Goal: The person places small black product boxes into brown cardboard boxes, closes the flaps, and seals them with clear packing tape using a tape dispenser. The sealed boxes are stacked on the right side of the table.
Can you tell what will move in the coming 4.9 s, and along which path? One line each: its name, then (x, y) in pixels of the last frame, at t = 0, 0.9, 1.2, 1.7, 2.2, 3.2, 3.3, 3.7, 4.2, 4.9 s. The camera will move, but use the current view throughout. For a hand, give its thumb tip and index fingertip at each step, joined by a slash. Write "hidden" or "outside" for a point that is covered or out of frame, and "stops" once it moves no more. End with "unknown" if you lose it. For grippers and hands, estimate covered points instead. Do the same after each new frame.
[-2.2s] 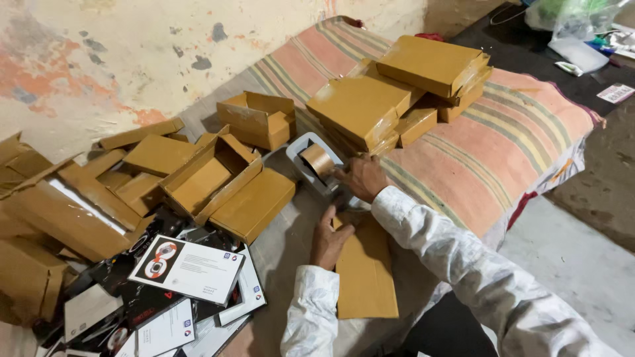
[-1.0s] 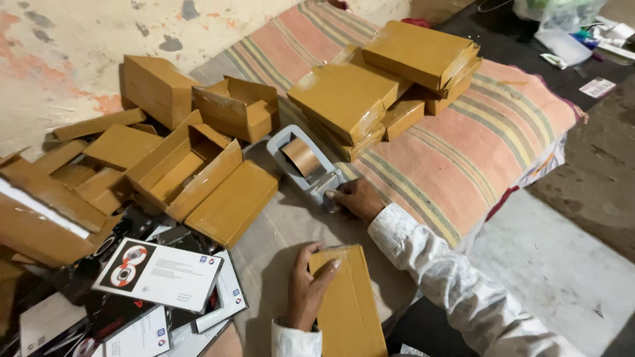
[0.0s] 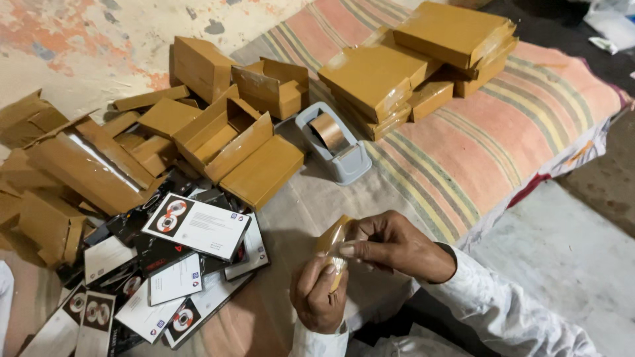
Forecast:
flat brown cardboard box: (332, 253) (336, 270) (326, 262) (327, 249) (293, 254) (321, 241) (322, 240) (332, 240) (331, 242) (338, 235)
strip of clear tape: (335, 243) (341, 263) (332, 257) (325, 256) hidden hidden hidden hidden hidden hidden
left hand: (345, 265)/(330, 271) (337, 300)/(325, 254) (336, 309)/(309, 234) (339, 262)/(313, 225) (273, 251)/(245, 239) (275, 234)/(273, 229) (275, 233)/(272, 231) (300, 230)/(288, 229) (306, 227)/(298, 229) (322, 228)/(316, 222)
right hand: (348, 250)/(363, 263) (351, 285)/(359, 273) (338, 280)/(341, 267) (337, 281)/(334, 272) (359, 253)/(356, 265) (349, 218)/(349, 201) (348, 218)/(350, 197) (354, 214)/(361, 197) (337, 209)/(350, 197) (325, 227)/(324, 212)

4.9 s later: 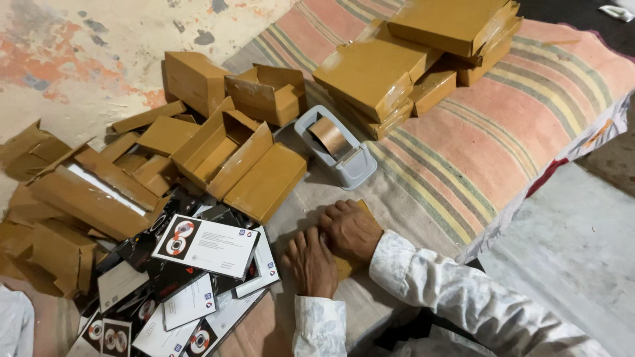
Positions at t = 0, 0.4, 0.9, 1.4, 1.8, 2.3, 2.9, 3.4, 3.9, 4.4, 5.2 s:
flat brown cardboard box: (340, 243) (336, 250) (337, 249) (332, 258) (335, 251) (327, 255) (318, 246) (315, 243) (320, 238) (315, 241) (314, 248)
left hand: (323, 237)/(317, 231) (365, 285)/(318, 225) (347, 283)/(320, 230) (342, 261)/(308, 236) (342, 242)/(300, 233) (299, 240)/(266, 241) (290, 239)/(270, 239) (295, 237)/(267, 237) (305, 233)/(276, 227) (296, 235)/(273, 230) (283, 252)/(253, 241)
right hand: (326, 236)/(324, 220) (348, 272)/(339, 218) (356, 278)/(341, 233) (339, 255)/(347, 230) (333, 238)/(345, 218) (334, 229)/(345, 219) (326, 236)/(339, 195) (318, 253)/(338, 196) (336, 220)/(335, 194) (321, 227)/(335, 197) (356, 265)/(326, 220)

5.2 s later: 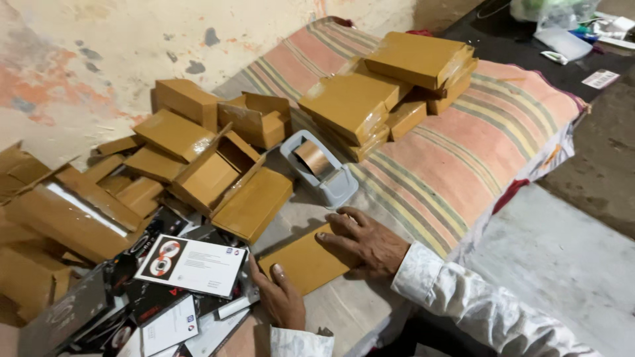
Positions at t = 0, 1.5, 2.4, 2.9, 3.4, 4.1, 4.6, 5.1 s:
flat brown cardboard box: (310, 261) (383, 78) stops
brown cardboard box with top flaps: (218, 173) (218, 173) (311, 229) (319, 251) (311, 252) (311, 252) (297, 274) (302, 272)
black ULTRA product box with white back: (192, 265) (192, 265) (192, 265) (192, 265) (200, 262) (393, 263) (363, 237) (342, 244)
left hand: (277, 267)/(247, 257) (289, 248)/(283, 239) (304, 284)/(302, 278) (297, 289)/(285, 272) (218, 276)/(188, 288) (358, 296)/(336, 271) (366, 247)/(358, 236) (349, 258)/(348, 240)
right hand: (349, 279)/(320, 235) (321, 280)/(318, 263) (356, 248)/(364, 217) (370, 268)/(375, 232) (374, 267)/(374, 240) (432, 223)/(412, 214) (407, 203)/(384, 178) (348, 196)/(328, 197)

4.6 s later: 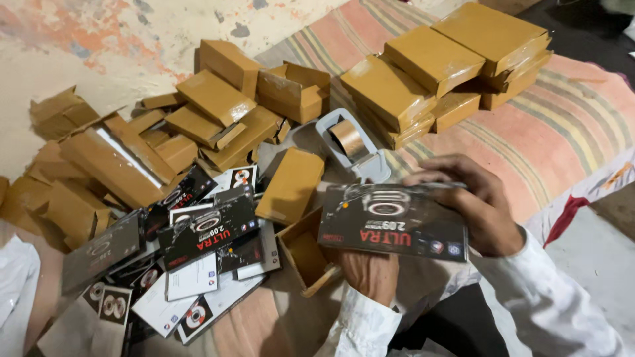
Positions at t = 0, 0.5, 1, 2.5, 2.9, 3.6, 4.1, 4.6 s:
brown cardboard box with top flaps: (319, 250) (324, 249) (334, 237) (337, 228) (337, 229) (330, 230) (330, 226) (333, 233)
black ULTRA product box with white back: (393, 222) (371, 227) (371, 208) (340, 227) (341, 228) (323, 231) (328, 231) (328, 239)
left hand: (392, 234)/(386, 222) (374, 242)/(375, 225) (387, 261)/(399, 238) (368, 256)/(350, 255) (377, 260)/(352, 244) (379, 273)/(365, 243) (322, 243)/(315, 253) (309, 252)/(276, 237)
right hand: (447, 193)/(426, 164) (385, 178)/(364, 176) (373, 164)/(362, 163) (380, 227)/(385, 176) (381, 228)/(389, 175) (389, 260)/(374, 211) (367, 265)/(367, 219) (364, 264)/(362, 229)

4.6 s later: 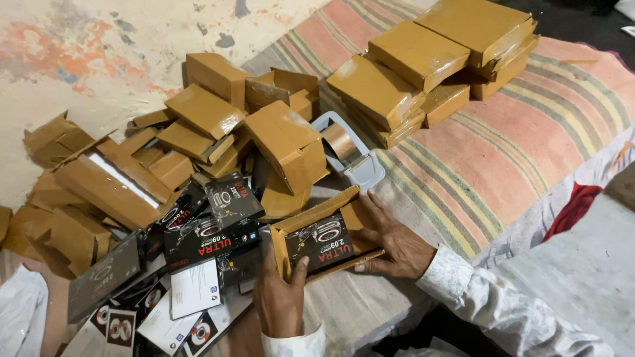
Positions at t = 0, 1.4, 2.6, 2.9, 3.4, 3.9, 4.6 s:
brown cardboard box with top flaps: (325, 237) (330, 230) (347, 234) (334, 217) (329, 213) stops
black ULTRA product box with white back: (319, 244) (327, 224) hidden hidden hidden hidden hidden
left hand: (303, 258)/(269, 244) (297, 249)/(265, 234) (338, 273)/(341, 234) (365, 271)/(333, 219) (369, 253)/(326, 219) (370, 254)/(328, 213) (369, 251)/(338, 199)
right hand: (357, 267)/(355, 231) (360, 215)/(358, 190) (386, 284)/(401, 239) (373, 252)/(378, 220) (376, 208)/(367, 186) (346, 159)/(367, 150) (364, 167)/(369, 177)

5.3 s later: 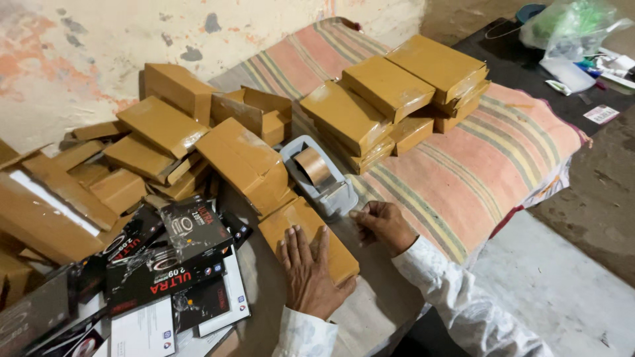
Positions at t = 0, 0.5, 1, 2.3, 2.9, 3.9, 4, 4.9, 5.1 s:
brown cardboard box with top flaps: (309, 244) (313, 235) (312, 234) (314, 245) (335, 269) (340, 262) (340, 263) (336, 267) (337, 268)
strip of clear tape: (342, 203) (348, 205) (349, 218) (369, 257) (320, 263) (334, 262) (337, 262) (326, 269) (323, 273)
left hand: (354, 271)/(320, 220) (346, 205)/(330, 213) (344, 210)/(334, 217) (313, 224)/(281, 200) (303, 258)/(284, 267) (315, 251)/(284, 233) (316, 252)/(285, 232) (292, 257)/(287, 256) (278, 271)/(289, 255)
right hand: (355, 213)/(362, 220) (358, 219)/(361, 221) (353, 222)/(360, 228) (384, 261)/(392, 265) (335, 265)/(340, 268) (341, 268)/(358, 255) (354, 262)/(375, 241) (372, 333)/(348, 256) (373, 338)/(327, 272)

